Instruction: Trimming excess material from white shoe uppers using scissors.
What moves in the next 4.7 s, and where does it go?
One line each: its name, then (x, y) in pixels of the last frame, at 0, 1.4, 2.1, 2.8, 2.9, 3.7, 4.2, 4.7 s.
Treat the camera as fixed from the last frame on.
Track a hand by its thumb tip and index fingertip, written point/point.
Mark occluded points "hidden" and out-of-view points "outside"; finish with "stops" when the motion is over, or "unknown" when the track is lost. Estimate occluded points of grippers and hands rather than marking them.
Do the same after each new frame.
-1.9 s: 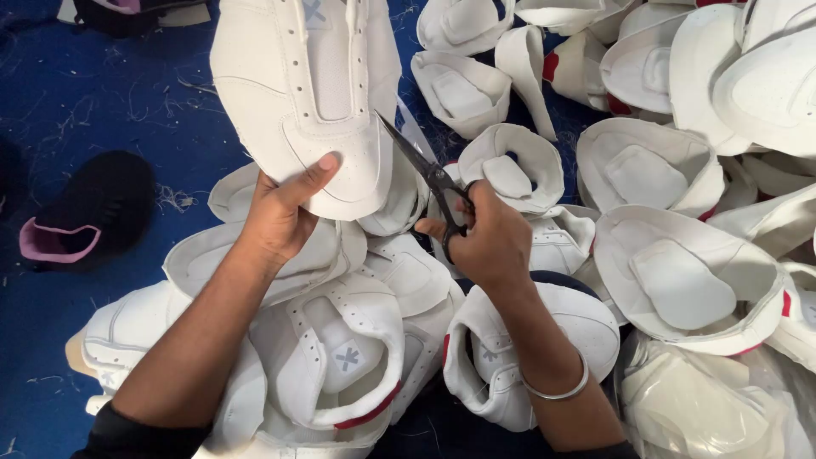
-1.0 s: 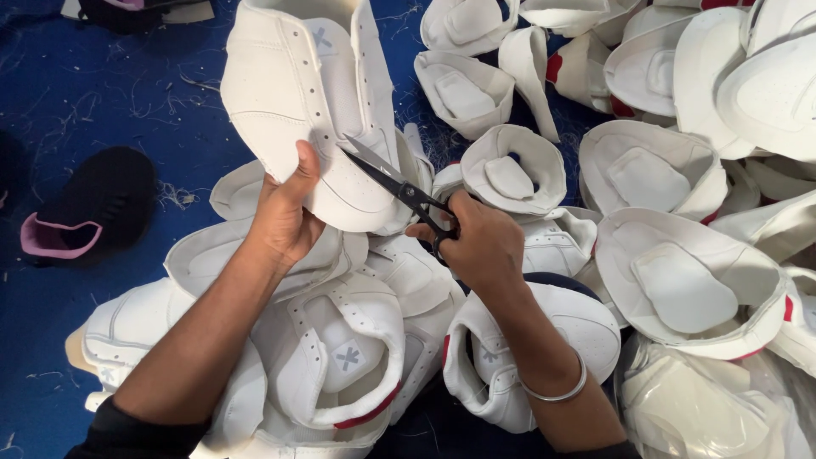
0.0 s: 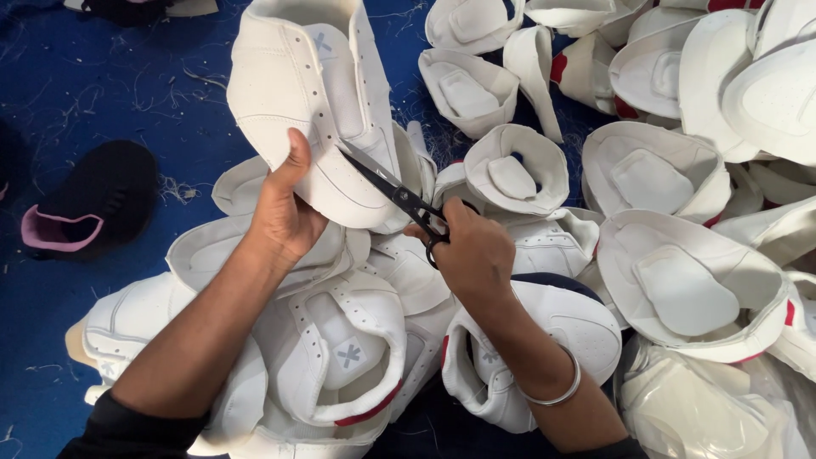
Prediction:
black-handled scissors: (405, 200) (407, 194) (408, 195) (423, 182) (430, 179) (533, 153) (551, 159) hidden
white shoe upper: (319, 108) (319, 102) (320, 107) (319, 107) (323, 109) (411, 196) (420, 148) (424, 277)
white shoe upper: hidden hidden hidden hidden hidden (351, 143) (359, 156) (367, 168)
left hand: (298, 136)/(326, 134) (332, 149)/(321, 120) (338, 151)/(318, 118) (332, 148)/(311, 112) (329, 148)/(315, 112) (355, 170)/(374, 191) (374, 196)/(358, 209) (325, 160)/(316, 171)
right hand: (405, 228)/(450, 230) (399, 232)/(453, 231) (411, 228)/(445, 234) (427, 219)/(459, 229) (429, 217)/(458, 231) (503, 174)/(489, 198) (495, 192)/(468, 170) (528, 270)/(529, 249)

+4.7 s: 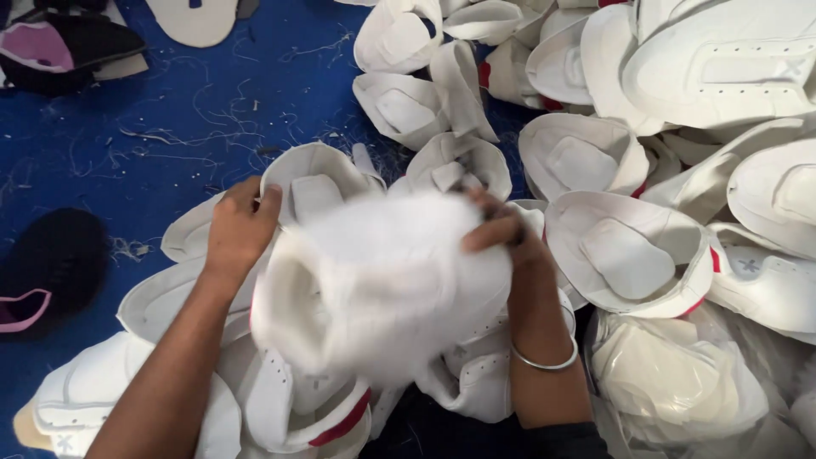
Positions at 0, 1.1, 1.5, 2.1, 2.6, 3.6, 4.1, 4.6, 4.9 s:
black-handled scissors: hidden (474, 168) (498, 167) (482, 162) (362, 198) (364, 192) (360, 205) (354, 210) (372, 196)
white shoe upper: (316, 189) (403, 171) (381, 148) (352, 164) (236, 123) (243, 122) (251, 136) (263, 143) (270, 144)
left hand: (273, 187)/(267, 198) (340, 231)/(366, 209) (334, 207)/(310, 172) (311, 211)/(332, 186) (265, 171)/(260, 144) (278, 178)/(271, 152) (272, 182)/(269, 150) (281, 194)/(281, 158) (277, 193)/(270, 152)
right hand: (477, 261)/(473, 241) (414, 205)/(408, 194) (422, 200)/(424, 182) (408, 216)/(398, 195) (363, 246)/(398, 234) (385, 227)/(410, 225) (355, 250)/(402, 232) (384, 240)/(400, 234) (371, 238)/(400, 240)

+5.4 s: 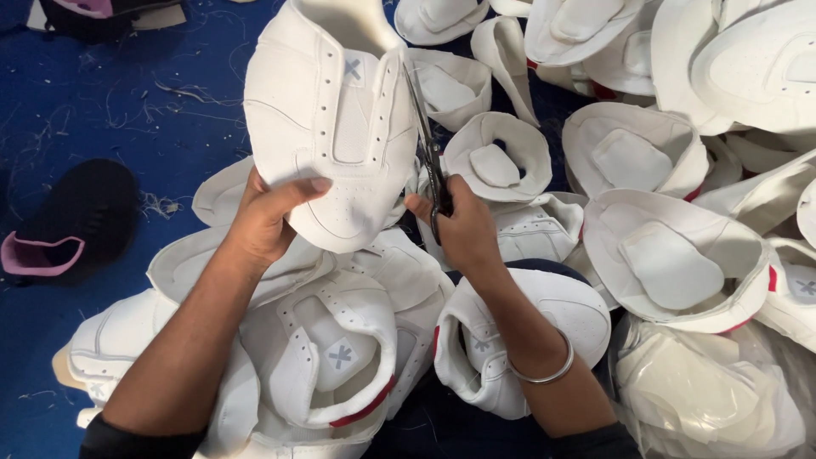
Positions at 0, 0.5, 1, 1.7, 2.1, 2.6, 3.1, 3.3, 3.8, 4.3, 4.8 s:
white shoe upper: (334, 121) (311, 108) (320, 113) (321, 111) (334, 116) (322, 111) (328, 114) (324, 111) (319, 108) (328, 115) (329, 116)
left hand: (321, 190)/(326, 141) (289, 174)/(304, 130) (297, 186)/(308, 135) (306, 183)/(313, 134) (314, 188)/(321, 140) (309, 186)/(315, 134) (313, 188)/(318, 137) stops
right hand: (406, 199)/(441, 209) (399, 206)/(432, 206) (404, 202)/(432, 206) (404, 199)/(424, 203) (407, 196)/(437, 209) (405, 200)/(429, 206) (408, 197)/(431, 208) (407, 199)/(428, 205) (408, 200)/(426, 210) (408, 197)/(440, 210) (406, 201)/(429, 209)

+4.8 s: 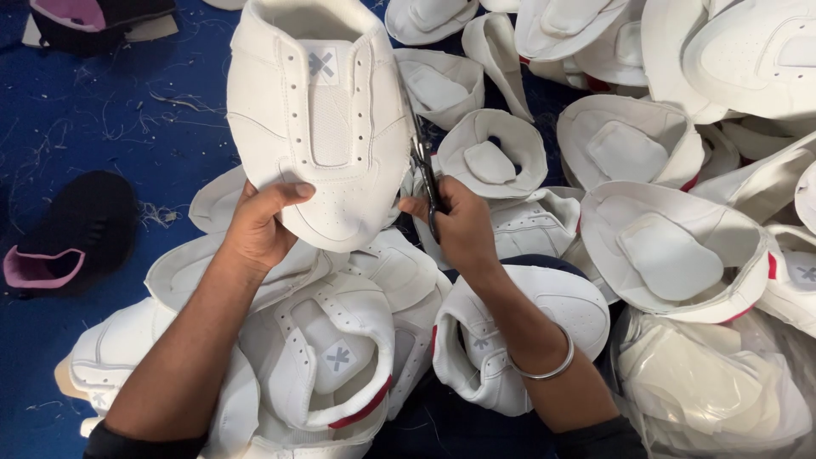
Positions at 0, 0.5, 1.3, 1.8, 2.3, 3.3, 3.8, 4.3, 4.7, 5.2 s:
black-handled scissors: (421, 153) (398, 172) (403, 172) (413, 175) (441, 156) (502, 150) (501, 134) (388, 187) stops
white shoe upper: (320, 121) (265, 102) (272, 104) (349, 95) (351, 107) (393, 158) (334, 124) (292, 106) (303, 105) (302, 108)
left hand: (305, 195)/(310, 146) (259, 160)/(274, 121) (269, 168)/(277, 128) (327, 196)/(331, 181) (339, 203)/(340, 180) (345, 188)/(299, 140) (325, 173)/(318, 152) (294, 157)/(287, 134) stops
right hand: (399, 202)/(423, 209) (382, 225)/(429, 203) (386, 218)/(414, 215) (395, 212)/(425, 218) (399, 218)/(424, 206) (430, 210)/(437, 184) (444, 183)/(460, 191) (398, 228)/(431, 217) (395, 228)/(433, 215) (388, 229)/(432, 217)

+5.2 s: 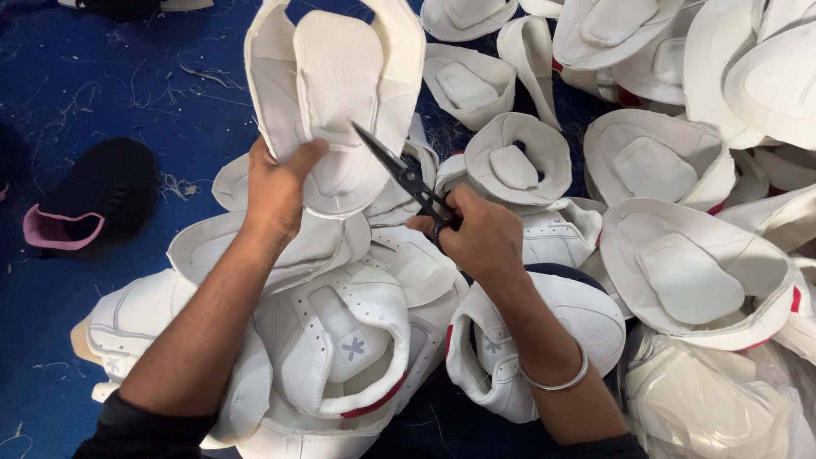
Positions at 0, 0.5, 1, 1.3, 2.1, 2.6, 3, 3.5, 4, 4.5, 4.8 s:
black-handled scissors: (411, 180) (403, 189) (401, 188) (401, 189) (418, 177) (539, 151) (549, 159) (544, 133) (633, 158) (453, 174) (424, 177)
white shoe upper: (334, 94) (365, 110) (362, 111) (360, 113) (360, 116) (426, 126) (437, 124) (436, 175) hidden hidden hidden
left hand: (322, 145)/(315, 120) (327, 155)/(335, 142) (321, 154)/(333, 143) (315, 152)/(322, 138) (315, 154)/(318, 138) (325, 135)/(333, 142) (330, 129)/(361, 149) (269, 124)/(276, 122) (363, 217)/(345, 180) (372, 214)/(358, 191) (367, 215)/(354, 196)
right hand: (408, 225)/(452, 217) (407, 225)/(452, 219) (408, 227)/(451, 222) (412, 225)/(450, 223) (410, 223)/(447, 223) (451, 191)/(453, 174) (457, 191)/(462, 170) (519, 192)/(486, 177) (595, 163)/(583, 157) (481, 200)/(489, 189) (416, 200)/(441, 206)

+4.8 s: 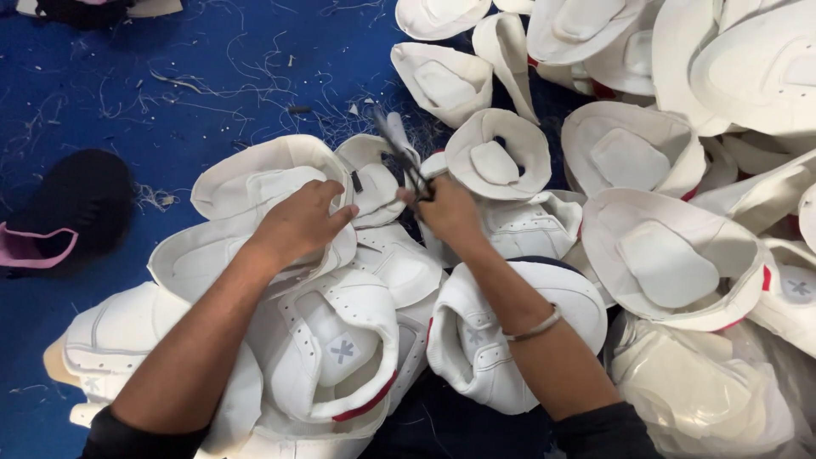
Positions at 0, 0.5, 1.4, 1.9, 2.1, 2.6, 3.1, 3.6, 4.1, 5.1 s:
black-handled scissors: (411, 170) (431, 151) (737, 206) (587, 117) (501, 130) (451, 212) (435, 196) (478, 133) (535, 143) (405, 173)
white shoe upper: (376, 181) (393, 173) (566, 146) (441, 90) (398, 135) (395, 128) (351, 72) (380, 90) (401, 134) (302, 97)
left hand: (355, 209)/(341, 191) (359, 211)/(344, 190) (419, 241)/(406, 185) (351, 174)/(366, 158) (337, 172)/(353, 156) (344, 156)/(347, 151) (284, 121)/(284, 122) (320, 160)/(324, 160) (368, 191)/(373, 167) (327, 136)/(309, 104)
right hand: (404, 193)/(429, 198) (430, 182)/(438, 178) (633, 184)/(640, 170) (518, 154)/(516, 162) (497, 172)/(485, 186) (470, 267)/(502, 239) (450, 254)/(489, 229) (440, 188)/(447, 179) (457, 183)/(473, 168) (409, 215)/(448, 216)

